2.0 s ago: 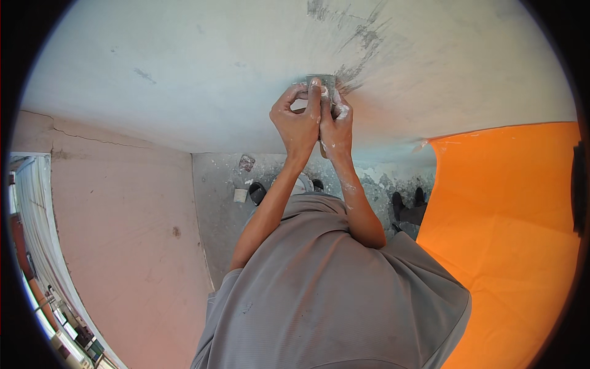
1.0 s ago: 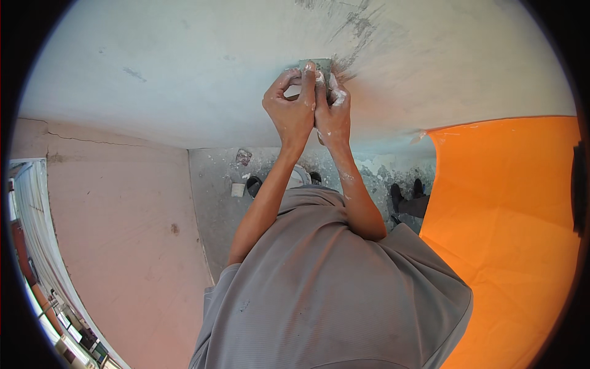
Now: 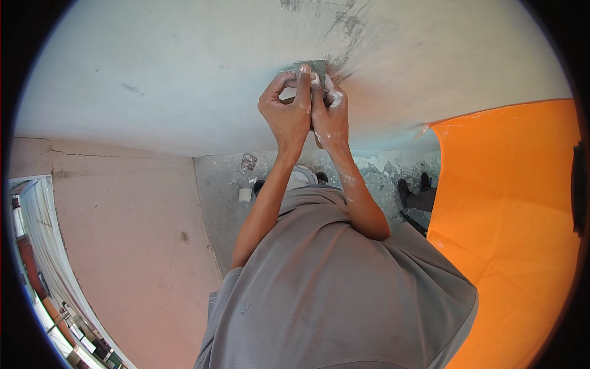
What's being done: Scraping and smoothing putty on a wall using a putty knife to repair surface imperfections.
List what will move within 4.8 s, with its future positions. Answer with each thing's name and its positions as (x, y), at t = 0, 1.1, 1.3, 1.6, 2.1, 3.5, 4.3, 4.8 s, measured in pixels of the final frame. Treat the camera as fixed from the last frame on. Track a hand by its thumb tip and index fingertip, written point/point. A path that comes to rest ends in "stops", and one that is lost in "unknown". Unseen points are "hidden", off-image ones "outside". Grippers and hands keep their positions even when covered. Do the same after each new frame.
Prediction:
metal putty knife with wooden handle: (313, 86) (309, 86) (310, 89) (315, 83) (318, 84) (322, 82) (325, 90) (327, 84)
left hand: (306, 66)/(308, 78) (304, 67)/(305, 79) (306, 70)/(308, 80) (309, 66)/(312, 77) (310, 69)/(311, 76) (319, 65)/(321, 78) (320, 73)/(322, 87) (321, 71)/(323, 84)
right hand: (312, 78)/(304, 86) (309, 80)/(300, 84) (313, 79)/(303, 83) (316, 75)/(306, 82) (315, 78)/(307, 81) (327, 76)/(316, 79) (326, 83)/(318, 82) (330, 80)/(320, 79)

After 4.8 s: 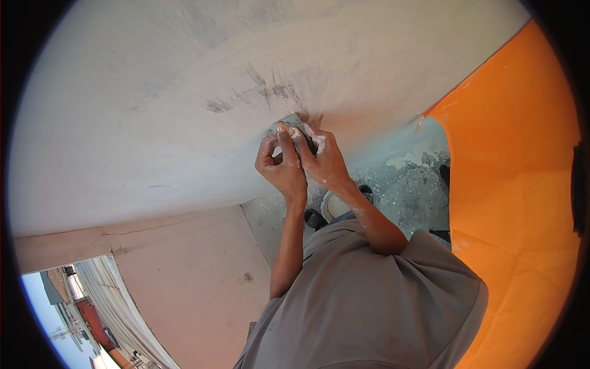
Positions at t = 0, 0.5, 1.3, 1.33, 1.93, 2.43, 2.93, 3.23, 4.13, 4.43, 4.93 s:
left hand: (283, 129)/(292, 137) (283, 128)/(293, 135) (282, 125)/(294, 139) (282, 126)/(295, 140) (280, 126)/(289, 134) (277, 126)/(288, 136) stops

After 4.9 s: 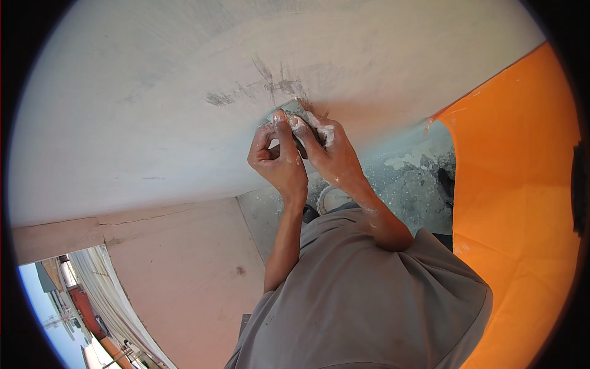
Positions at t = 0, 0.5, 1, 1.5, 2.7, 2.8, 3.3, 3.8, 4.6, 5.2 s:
metal putty knife with wooden handle: (293, 127) (293, 126) (295, 129) (295, 128) (302, 131) (301, 123) (304, 148) (347, 186) (374, 203) (372, 154)
left hand: (279, 118)/(290, 128) (278, 115)/(291, 129) (278, 118)/(290, 127) (280, 118)/(291, 126) (287, 114)/(297, 124) (284, 107)/(296, 117) (292, 140)/(297, 146) (170, 179)/(167, 167) (244, 122)/(215, 101) (295, 179)/(303, 146)
right hand: (294, 123)/(289, 128) (294, 121)/(288, 121) (293, 122)/(288, 121) (296, 122)/(290, 129) (300, 119)/(291, 119) (300, 114)/(292, 115) (304, 145)/(300, 144) (344, 189)/(345, 192) (376, 206)/(374, 209) (374, 163)/(365, 165)

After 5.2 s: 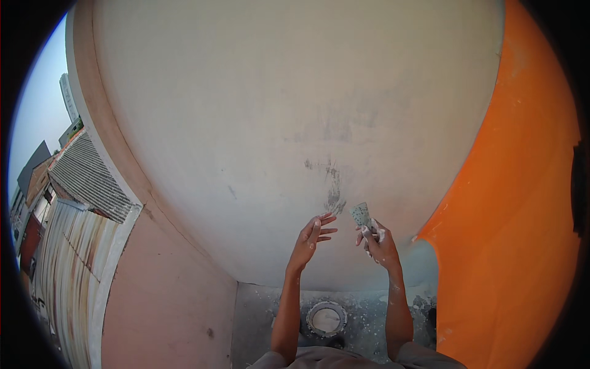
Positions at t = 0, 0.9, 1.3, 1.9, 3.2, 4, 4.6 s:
metal putty knife with wooden handle: (365, 224) (293, 200) (291, 200) (291, 200) (290, 199) (291, 197) (291, 185)
left hand: (321, 221)/(330, 214) (289, 190)/(299, 195) (288, 190)/(299, 195) (288, 190)/(298, 194) (287, 190)/(297, 196) (288, 186)/(297, 190) (289, 174)/(299, 179)
right hand: (365, 229)/(360, 232) (293, 200)/(291, 206) (292, 200)/(290, 206) (292, 199)/(289, 204) (290, 198)/(288, 204) (291, 195)/(288, 201) (292, 184)/(289, 192)

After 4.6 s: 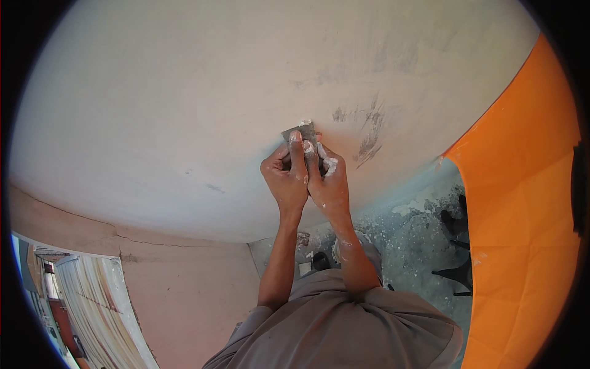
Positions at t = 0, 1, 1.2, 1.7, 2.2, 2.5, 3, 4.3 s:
metal putty knife with wooden handle: (305, 149) (303, 157) (301, 166) (302, 148) (303, 166) (303, 148) (302, 167) (302, 160)
left hand: (298, 135)/(313, 135) (295, 143)/(310, 146) (294, 153)/(308, 155) (294, 135)/(310, 139) (294, 150)/(309, 153) (293, 136)/(310, 139) (293, 152)/(307, 153) (293, 142)/(307, 146)
right hand: (308, 148)/(302, 158) (303, 156)/(299, 168) (302, 162)/(299, 175) (303, 148)/(298, 161) (304, 162)/(300, 175) (304, 149)/(299, 162) (302, 164)/(298, 172) (304, 154)/(299, 168)

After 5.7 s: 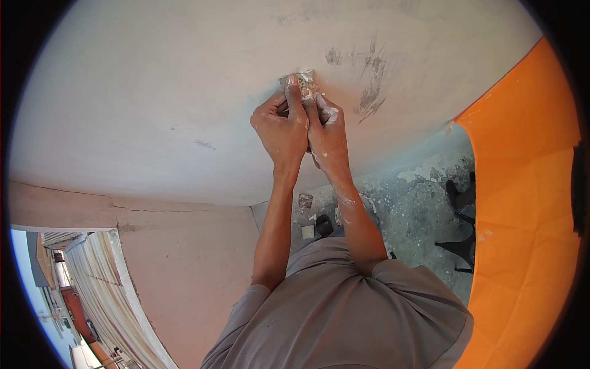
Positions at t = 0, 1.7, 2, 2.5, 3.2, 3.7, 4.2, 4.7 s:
metal putty knife with wooden handle: (303, 100) (305, 116) (305, 105) (303, 106) (300, 112) (302, 98) (304, 102) (305, 104)
left hand: (293, 81)/(307, 89) (296, 94)/(306, 105) (296, 83)/(307, 94) (296, 83)/(307, 94) (292, 87)/(303, 96) (294, 78)/(303, 88) (296, 78)/(309, 87) (297, 79)/(310, 90)
right hand: (305, 96)/(296, 115) (307, 108)/(301, 130) (307, 97)/(298, 118) (306, 98)/(298, 118) (303, 101)/(294, 118) (305, 90)/(296, 110) stops

